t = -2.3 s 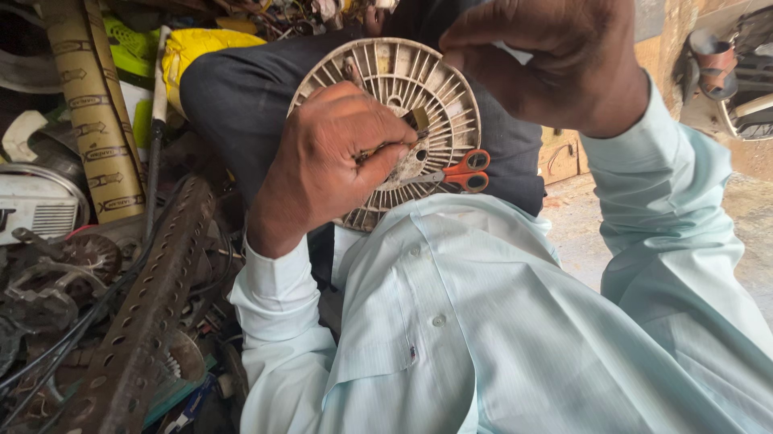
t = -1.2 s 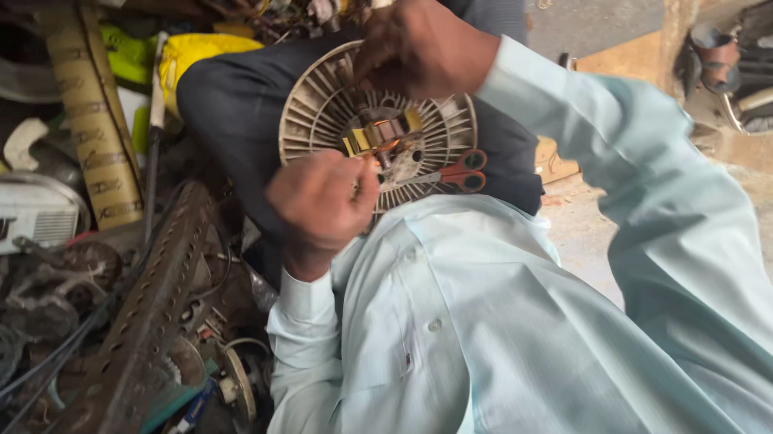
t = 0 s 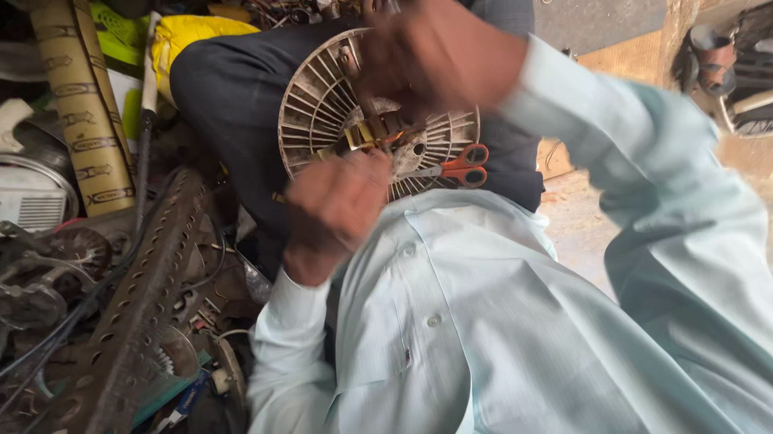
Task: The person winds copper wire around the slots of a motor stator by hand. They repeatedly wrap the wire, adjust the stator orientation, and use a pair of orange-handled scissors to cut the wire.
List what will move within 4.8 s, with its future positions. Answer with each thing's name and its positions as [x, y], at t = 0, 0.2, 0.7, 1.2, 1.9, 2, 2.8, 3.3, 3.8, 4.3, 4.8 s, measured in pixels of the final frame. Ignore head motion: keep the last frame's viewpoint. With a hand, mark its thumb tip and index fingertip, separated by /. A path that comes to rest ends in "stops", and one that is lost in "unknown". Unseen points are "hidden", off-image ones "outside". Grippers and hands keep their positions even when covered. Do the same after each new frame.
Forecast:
left hand: [393, 161]/[385, 157] [389, 77]/[363, 74] [389, 120]/[371, 126] [390, 133]/[376, 134] [366, 83]/[339, 85] [393, 109]/[379, 92] [385, 127]/[387, 111] [420, 148]/[398, 117] [395, 89]/[377, 80] [388, 144]/[392, 129] [382, 48]/[376, 37]
right hand: [407, 119]/[378, 97] [408, 32]/[395, 21] [393, 56]/[383, 41] [393, 79]/[369, 69] [409, 46]/[394, 35] [444, 107]/[419, 91] [432, 177]/[439, 168] [424, 82]/[425, 74] [436, 85]/[430, 72] [439, 117]/[429, 99] [457, 39]/[450, 27]

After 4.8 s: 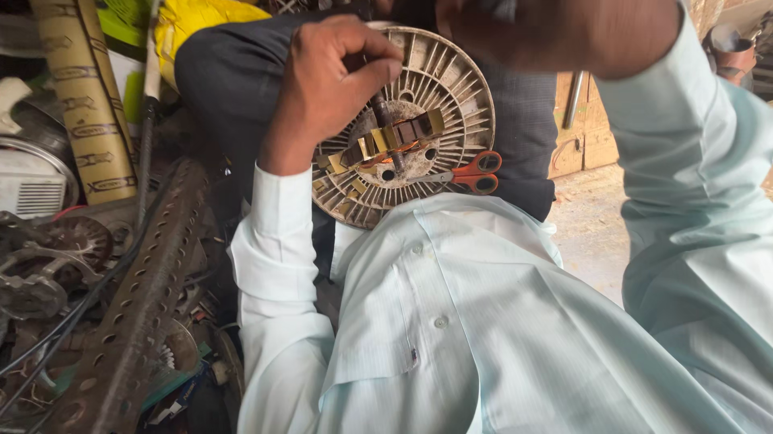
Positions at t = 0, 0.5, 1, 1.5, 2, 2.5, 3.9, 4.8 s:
motor stator with shaft and copper coils: [389, 137] [389, 137] [389, 137] [389, 137] [389, 137] [389, 137] [389, 137] [384, 169]
thin copper winding wire: [400, 72] [394, 132] hidden hidden hidden hidden hidden hidden
left hand: [395, 61]/[390, 50] [380, 108]/[376, 99] [372, 127]/[363, 134] [448, 200]/[430, 199] [415, 136]/[400, 111] [425, 121]/[393, 115] [319, 39]/[315, 4] [339, 170]/[319, 134]
right hand: [472, 56]/[466, 44] [458, 231]/[447, 221] [410, 51]/[401, 42] [501, 86]/[482, 74] [565, 104]/[553, 75] [552, 113]/[543, 75] outside [436, 201]/[427, 167]

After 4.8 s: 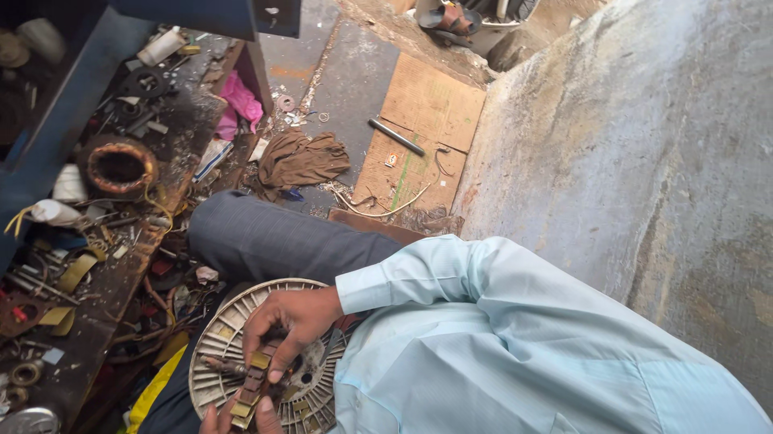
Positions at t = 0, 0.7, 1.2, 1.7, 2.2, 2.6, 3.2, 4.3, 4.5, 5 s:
motor stator with shaft and copper coils: [251, 388] [232, 379] outside outside outside outside [231, 433] [235, 426] stops
left hand: [262, 399]/[221, 403] [255, 388]/[239, 398] outside outside outside outside outside outside/[234, 433] outside outside
right hand: [279, 378]/[252, 369] [266, 357]/[247, 350] [263, 412]/[244, 403] [281, 419]/[269, 409] [273, 420]/[262, 407] [257, 414]/[248, 391] [247, 408]/[234, 406] outside outside outside

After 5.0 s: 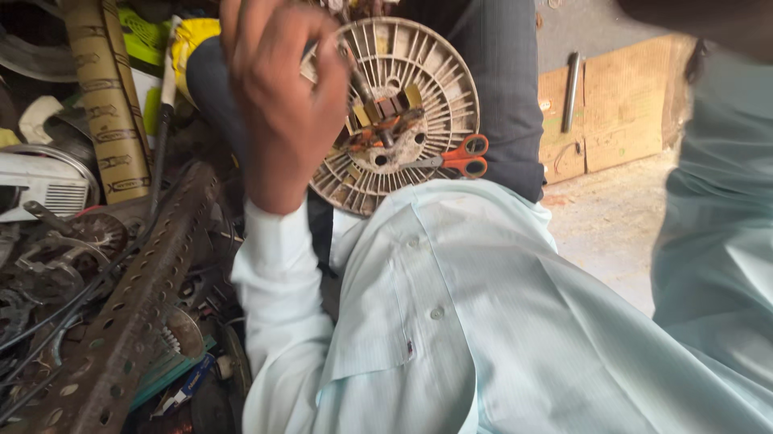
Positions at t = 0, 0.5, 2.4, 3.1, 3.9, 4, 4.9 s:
left hand: [351, 61]/[352, 55] [391, 117]/[390, 111] [371, 57]/[363, 56] [387, 76]/[367, 70] [427, 78]/[427, 61] unknown
right hand: [435, 76]/[416, 55] [452, 72]/[419, 55] [431, 53]/[425, 48] unknown

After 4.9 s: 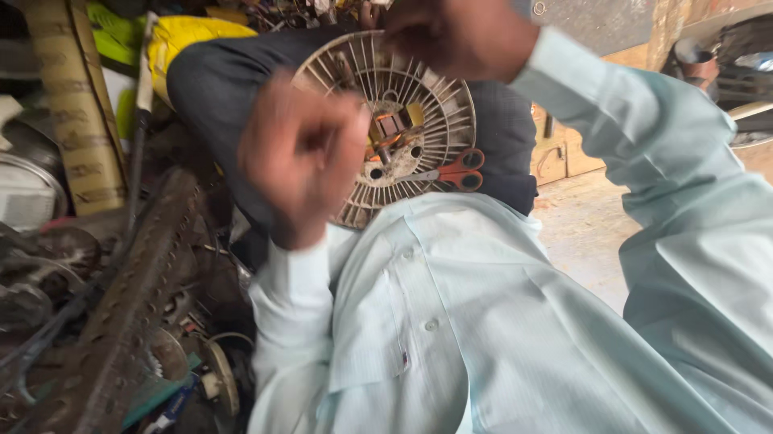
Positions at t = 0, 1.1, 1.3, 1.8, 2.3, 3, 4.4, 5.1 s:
left hand: [373, 132]/[362, 126] [373, 159]/[362, 159] [385, 96]/[366, 91] [383, 105]/[362, 100] [383, 134]/[366, 131] [390, 103]/[367, 99] [394, 159]/[386, 152] [387, 147]/[376, 144]
right hand: [393, 56]/[384, 45] [373, 84]/[365, 81] [418, 75]/[403, 65] [401, 51]/[391, 43] [394, 86]/[378, 81] [426, 94]/[411, 85] [413, 142]/[413, 139] [383, 85]/[376, 83]

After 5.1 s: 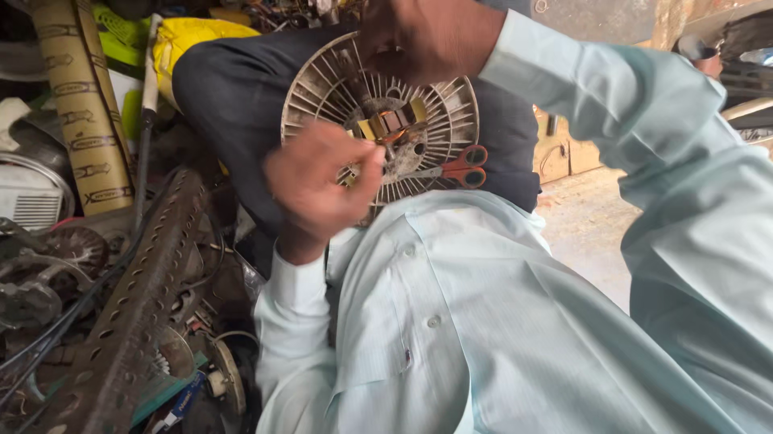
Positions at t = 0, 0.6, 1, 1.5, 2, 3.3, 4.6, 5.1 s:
left hand: [382, 145]/[370, 141] [360, 123]/[346, 117] [394, 172]/[384, 163] [379, 159]/[370, 152] [365, 104]/[358, 97] [364, 142]/[356, 154] [364, 58]/[363, 47] [394, 174]/[387, 163]
right hand: [376, 82]/[370, 80] [385, 74]/[369, 67] [386, 119]/[367, 117] [415, 174]/[407, 168] [422, 173]/[413, 172] [379, 89]/[365, 85] [435, 84]/[430, 78] [414, 148]/[411, 142]

